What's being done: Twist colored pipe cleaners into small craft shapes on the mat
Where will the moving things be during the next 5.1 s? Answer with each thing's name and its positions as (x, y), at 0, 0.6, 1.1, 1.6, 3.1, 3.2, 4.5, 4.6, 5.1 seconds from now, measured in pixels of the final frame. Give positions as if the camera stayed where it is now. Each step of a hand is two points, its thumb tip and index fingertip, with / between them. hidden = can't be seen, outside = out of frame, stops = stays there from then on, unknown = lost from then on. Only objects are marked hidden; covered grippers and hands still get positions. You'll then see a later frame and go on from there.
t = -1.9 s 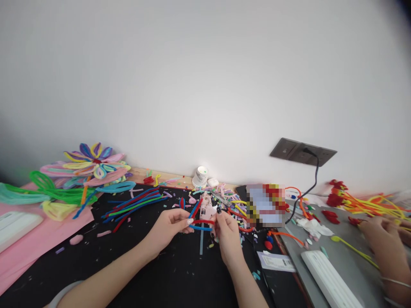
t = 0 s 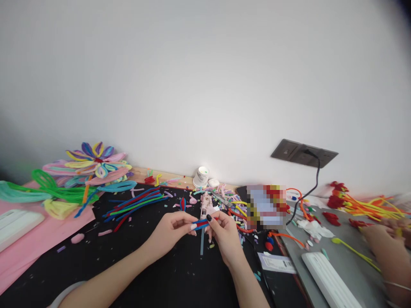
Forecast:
red and blue pipe cleaner piece: (202, 224) (198, 223) (194, 229) stops
left hand: (196, 226)/(199, 224) (197, 227)/(196, 238) (196, 230)/(195, 242) (195, 229)/(190, 247) (191, 232)/(189, 242) (192, 231)/(187, 244) stops
right hand: (209, 216)/(208, 222) (207, 218)/(207, 222) (201, 224)/(202, 229) (203, 221)/(203, 224) (200, 225)/(203, 237) stops

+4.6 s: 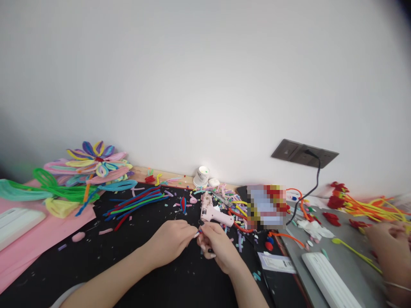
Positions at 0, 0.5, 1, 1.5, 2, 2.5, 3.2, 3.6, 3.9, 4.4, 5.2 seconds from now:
red and blue pipe cleaner piece: (198, 229) (198, 229) (199, 229) (199, 233) (192, 239) (199, 229) (192, 241) (184, 226) (183, 222) (181, 225) (176, 218)
red-handled scissors: (240, 223) (240, 223) (240, 223) (240, 223) (240, 223) (240, 223) (240, 223) (240, 223) (240, 223) (248, 217) (227, 229)
left hand: (193, 233)/(189, 245) (194, 231)/(187, 247) (194, 231)/(189, 243) (194, 236)/(193, 240) (198, 230)/(193, 249) (195, 230)/(191, 242) (199, 233)/(195, 249) (194, 214)/(197, 223) (187, 207)/(196, 217) (189, 210)/(193, 216) (183, 205)/(184, 210)
right hand: (200, 223)/(202, 236) (199, 224)/(201, 236) (200, 224)/(203, 238) (201, 233)/(205, 237) (200, 225)/(204, 236) (203, 220)/(203, 237) (201, 228)/(202, 242) (240, 210)/(239, 207) (249, 220)/(243, 210) (261, 208)/(257, 205) unknown

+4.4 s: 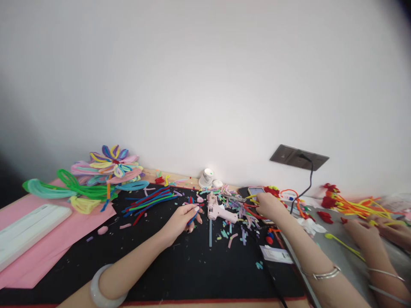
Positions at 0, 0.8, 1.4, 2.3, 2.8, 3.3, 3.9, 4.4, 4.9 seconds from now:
red and blue pipe cleaner piece: (193, 220) (189, 213) (191, 218) (191, 218) (196, 212) (200, 216) (201, 214) (202, 214) (201, 203)
red-handled scissors: (252, 212) (235, 220) (219, 229) (222, 224) (239, 210) (241, 216) stops
left hand: (200, 207)/(203, 213) (195, 202)/(196, 207) (199, 207)/(200, 212) (200, 207)/(199, 214) (201, 210)/(205, 212) (205, 218)/(200, 215) (199, 209)/(196, 221) (198, 207)/(194, 219) (175, 188)/(175, 190)

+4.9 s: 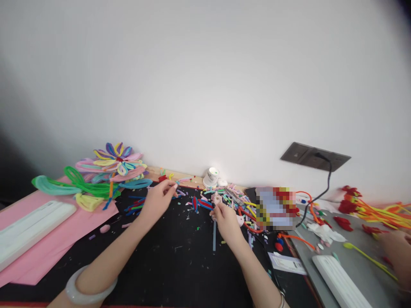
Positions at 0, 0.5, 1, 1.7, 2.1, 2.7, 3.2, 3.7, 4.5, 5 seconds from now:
red and blue pipe cleaner piece: (205, 204) (194, 201) (198, 201) stops
blue pipe cleaner: hidden hidden hidden hidden hidden (167, 197) (179, 254) (190, 247) (186, 214) (199, 225)
blue pipe cleaner: hidden hidden hidden hidden hidden (169, 209) (176, 259) (188, 254) (210, 226) (199, 224)
left hand: (177, 187)/(178, 190) (163, 199)/(162, 196) (164, 193)/(161, 194) (164, 198)/(161, 197) (165, 190)/(163, 189) (172, 187)/(175, 196) (205, 225)/(198, 239) (204, 229)/(200, 237) (190, 197)/(190, 203) (202, 219)/(203, 222)
right hand: (216, 206)/(212, 215) (203, 199)/(201, 200) (213, 206)/(209, 211) (212, 209)/(208, 214) (213, 209)/(208, 214) (214, 210)/(208, 208) (199, 218)/(198, 219) (204, 215)/(205, 216) (216, 205)/(218, 211) (211, 207)/(214, 209)

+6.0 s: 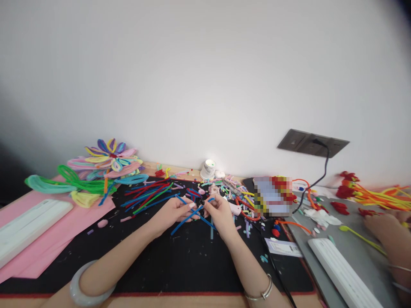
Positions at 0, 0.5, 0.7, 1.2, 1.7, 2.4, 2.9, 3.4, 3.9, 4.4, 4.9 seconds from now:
blue pipe cleaner: (196, 213) (196, 215) (196, 216) (196, 218) (195, 216) (194, 226) (184, 262) (181, 264) (193, 209) (193, 191) (185, 194)
blue pipe cleaner: (192, 215) (191, 218) (191, 218) (193, 219) (193, 218) (191, 225) (184, 264) (181, 264) (192, 210) (188, 207) (187, 212)
left hand: (197, 204)/(196, 208) (199, 216)/(199, 211) (199, 217)/(197, 212) (200, 218)/(196, 216) (199, 216)/(195, 217) (194, 226)/(192, 224) (187, 264)/(185, 263) (186, 267)/(182, 268) (196, 207)/(191, 207) (193, 202)/(190, 196) (189, 196)/(193, 195)
right hand: (204, 202)/(206, 205) (201, 203)/(207, 207) (202, 203)/(206, 207) (206, 199)/(208, 204) (213, 197)/(213, 206) (212, 196)/(215, 207) (191, 221)/(190, 222) (193, 217)/(202, 226) (214, 193)/(212, 198) (211, 199)/(209, 199) (201, 205)/(200, 204)

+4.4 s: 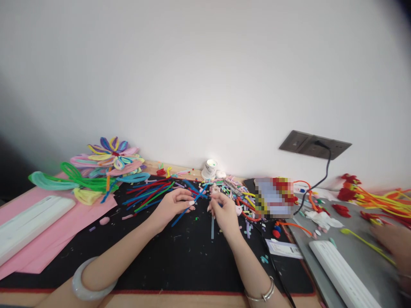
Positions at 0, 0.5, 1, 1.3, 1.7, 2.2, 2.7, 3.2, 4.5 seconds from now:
blue pipe cleaner: (194, 190) (186, 193) (189, 194) (197, 200) (198, 204) (198, 205) (200, 201) (198, 197) (174, 189)
blue pipe cleaner: (189, 206) (188, 211) (191, 210) (199, 209) (199, 212) (198, 214) (200, 207) (199, 204) (186, 212)
left hand: (194, 202)/(192, 195) (191, 196)/(194, 194) (193, 199)/(196, 195) (196, 207)/(199, 212) (196, 210)/(193, 220) (198, 211)/(195, 222) (197, 206)/(191, 215) (194, 205)/(194, 199) (176, 184)/(179, 192)
right hand: (212, 199)/(211, 198) (203, 204)/(201, 204) (204, 202)/(204, 204) (205, 200)/(205, 201) (203, 203)/(202, 199) (203, 202)/(203, 201) (209, 197)/(211, 202) (209, 197)/(212, 201) (199, 207)/(194, 204)

